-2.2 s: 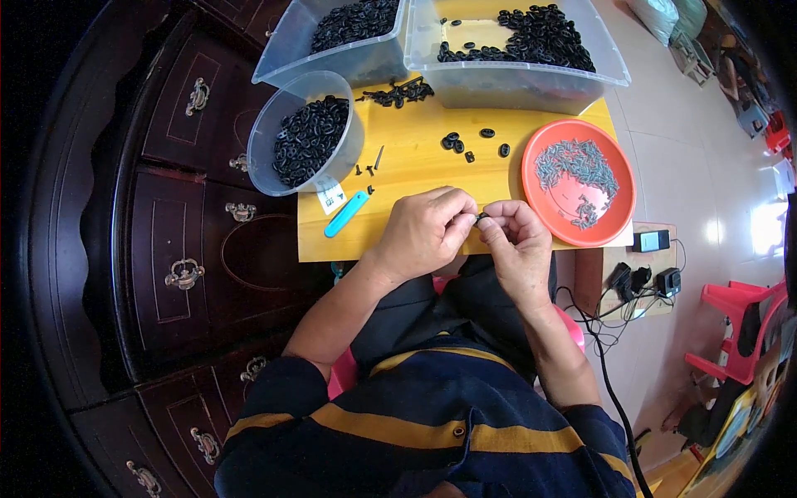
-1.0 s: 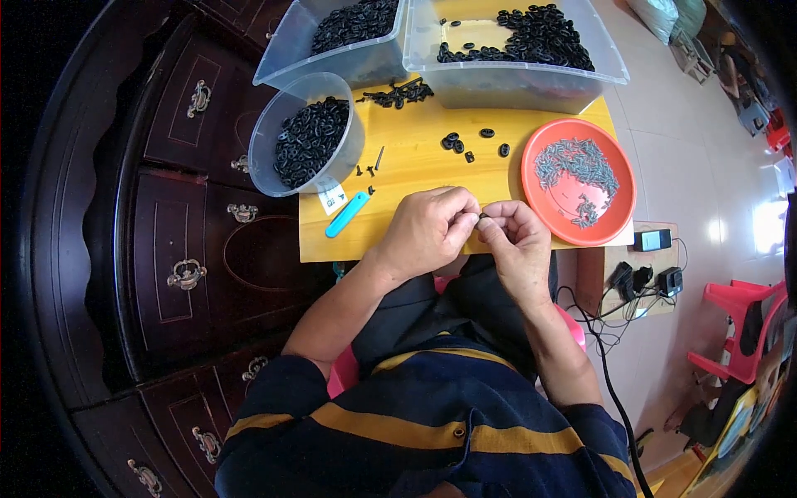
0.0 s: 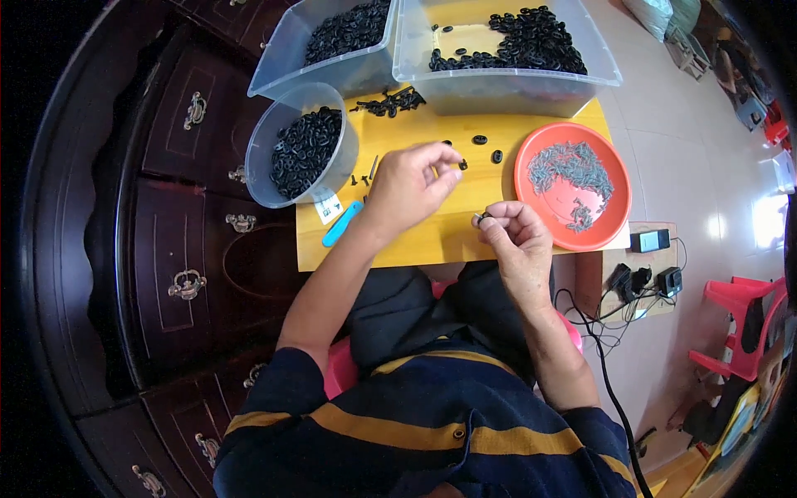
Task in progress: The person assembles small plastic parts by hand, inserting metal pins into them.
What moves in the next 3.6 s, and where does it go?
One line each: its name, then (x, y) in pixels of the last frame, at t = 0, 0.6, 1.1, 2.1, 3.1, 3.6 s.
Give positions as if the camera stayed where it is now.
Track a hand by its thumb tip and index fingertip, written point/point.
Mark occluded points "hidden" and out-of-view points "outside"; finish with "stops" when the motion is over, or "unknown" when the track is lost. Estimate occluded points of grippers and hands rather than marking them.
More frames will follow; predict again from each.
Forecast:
small black plastic insert: (483, 217) (478, 221) (502, 206) (475, 212) (478, 301) (465, 313)
black oval plastic shell: (479, 139) (485, 137) (484, 177) (476, 280) (433, 320) (445, 333)
left hand: (457, 176)/(457, 165) (481, 141)/(476, 138) (482, 255)/(487, 245) (476, 279)/(481, 269) (434, 315)/(440, 299) (444, 328)/(449, 309)
right hand: (484, 222)/(488, 213) (482, 223)/(484, 214) (507, 211)/(506, 203) (478, 219)/(480, 207) (484, 303)/(483, 290) (472, 317)/(471, 305)

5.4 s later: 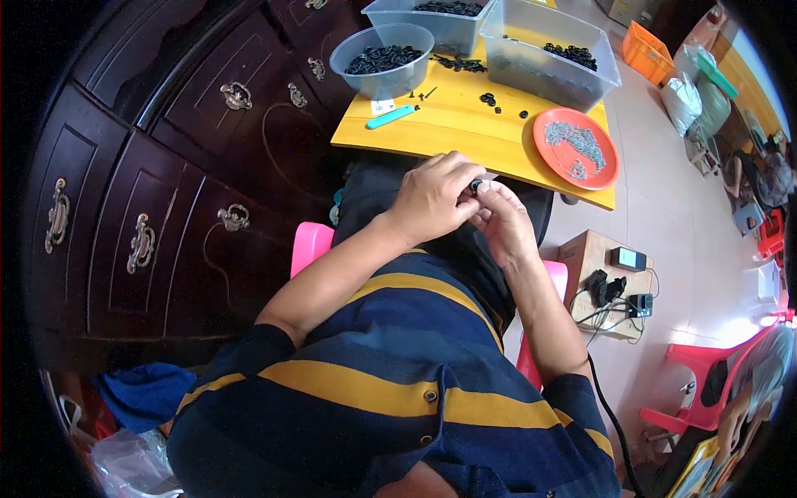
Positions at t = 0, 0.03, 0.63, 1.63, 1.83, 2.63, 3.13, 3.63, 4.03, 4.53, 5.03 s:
small black plastic insert: (498, 110) (498, 110) (498, 110) (498, 110) (498, 110) (498, 110) (504, 125) (511, 144) hidden hidden hidden
left hand: (477, 198)/(480, 172) (477, 197)/(479, 173) (475, 194)/(478, 177) (491, 190)/(495, 184) (464, 169)/(469, 171) (488, 118)/(493, 111) (496, 118)/(496, 116) (515, 127)/(516, 130) (540, 133)/(541, 132) (560, 160)/(558, 153) (550, 136)/(553, 131)
right hand: (485, 187)/(477, 186) (486, 186)/(478, 185) (488, 184)/(478, 184) (502, 190)/(491, 196) (490, 198)/(482, 201) (462, 152)/(455, 157) (470, 153)/(463, 155) (516, 139)/(513, 139) (496, 143)/(495, 146) (463, 159)/(465, 155) (471, 151)/(471, 150)

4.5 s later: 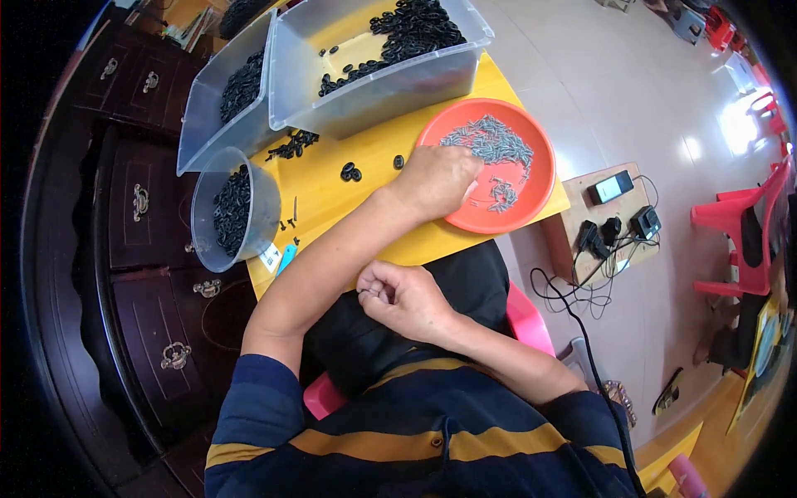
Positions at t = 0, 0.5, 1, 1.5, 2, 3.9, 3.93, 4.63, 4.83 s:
black oval plastic shell: (398, 162) (398, 162) (398, 162) (398, 162) (398, 162) (367, 221) (365, 224) (367, 249) (367, 248)
left hand: (474, 184)/(467, 177) (442, 185)/(441, 176) (365, 234)/(368, 230) (372, 252)/(369, 232) (372, 256)/(371, 234) (374, 227)/(376, 210) (373, 232)/(374, 213) (373, 262)/(376, 235) (373, 262)/(377, 236)
right hand: (369, 298)/(368, 290) (369, 283)/(370, 278) (392, 254)/(388, 244) (394, 255)/(389, 243) (391, 257)/(387, 246) (402, 247)/(398, 235) (402, 247)/(399, 235) (394, 251)/(391, 239) (394, 251)/(391, 239)

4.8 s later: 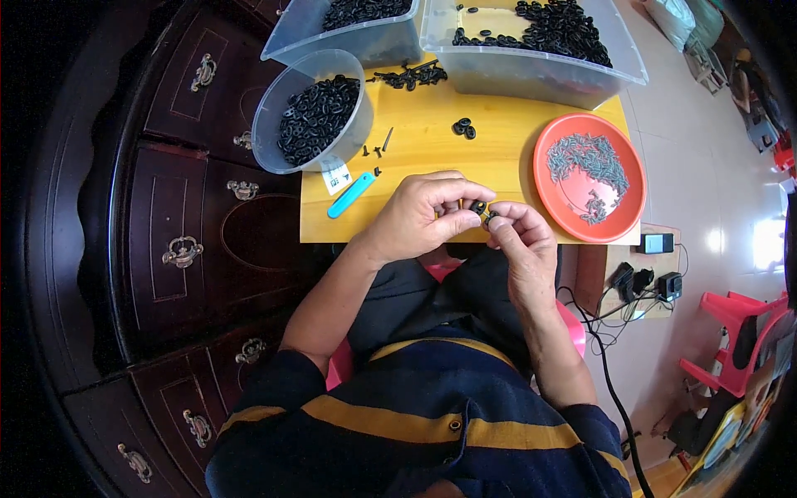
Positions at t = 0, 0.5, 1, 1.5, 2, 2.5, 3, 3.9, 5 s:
black oval plastic shell: (478, 207) (483, 212) (493, 211) (499, 212) (500, 211) (485, 214) hidden hidden hidden
black oval plastic shell: (457, 128) (457, 128) (457, 128) (457, 128) (457, 128) hidden hidden (474, 139) hidden
left hand: (474, 222)/(489, 199) (479, 227)/(496, 204) (491, 228)/(500, 186) (496, 222)/(502, 199) (496, 221)/(503, 200) (489, 219)/(495, 204) (340, 36)/(323, 3) (476, 147)/(476, 136) (568, 133)/(576, 119)
right hand: (495, 220)/(494, 207) (493, 220)/(492, 209) (503, 212)/(493, 209) (516, 210)/(502, 211) (512, 210)/(504, 212) (504, 213)/(496, 219) (482, 226)/(478, 225) (465, 241)/(458, 238) (458, 247)/(451, 242)

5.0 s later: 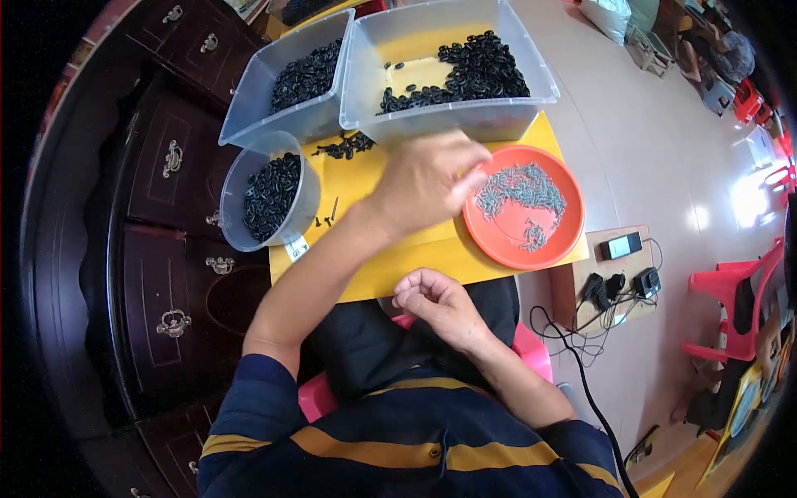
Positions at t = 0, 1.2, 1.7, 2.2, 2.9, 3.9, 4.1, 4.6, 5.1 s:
handful of black plastic parts: hidden hidden hidden (440, 74) (371, 174) (414, 209) (412, 208) (416, 197) (416, 200)
left hand: (481, 175)/(486, 160) (491, 91)/(483, 101) (487, 108)/(482, 117) (458, 57)/(449, 70) (352, 137)/(371, 151) (384, 175)/(388, 165) (367, 173)/(386, 157) (375, 163)/(398, 143) (382, 196)/(398, 173)
right hand: (404, 297)/(398, 294) (449, 144)/(477, 125) (452, 142)/(479, 126) (444, 162)/(457, 144) (431, 197)/(432, 173) (434, 191)/(441, 171) (433, 191)/(437, 170) (444, 190)/(437, 166) (445, 191)/(435, 168)

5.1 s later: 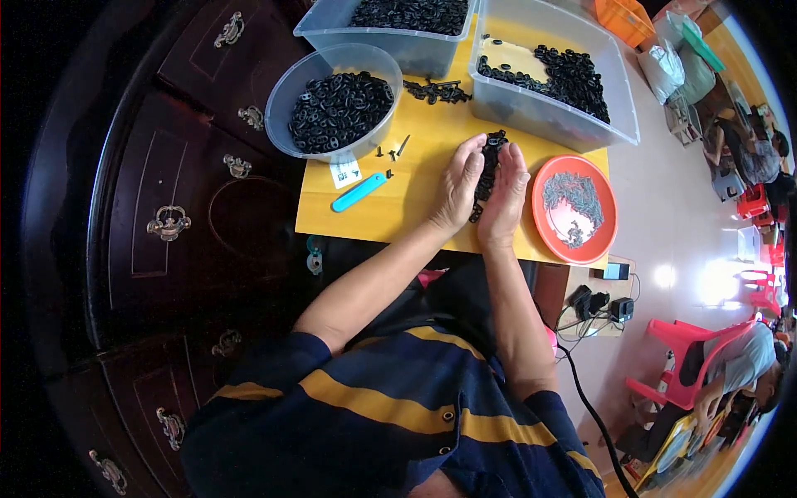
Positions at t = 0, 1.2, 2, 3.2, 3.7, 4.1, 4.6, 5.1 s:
small black plastic insert: (473, 218) (474, 222) (466, 222) hidden hidden hidden hidden (512, 240)
left hand: (474, 153)/(482, 137) (466, 226)/(469, 217) (467, 229)/(467, 222) (546, 220)/(551, 214) (553, 224)/(550, 219) (561, 219)/(561, 213) (546, 200)/(549, 195) (515, 222)/(519, 211)
right hand: (528, 172)/(513, 147) (514, 241)/(509, 232) (493, 252)/(488, 242) (484, 257)/(486, 257) (472, 263)/(475, 260) (473, 261)/(477, 259) (498, 250)/(497, 246) (518, 242)/(514, 240)

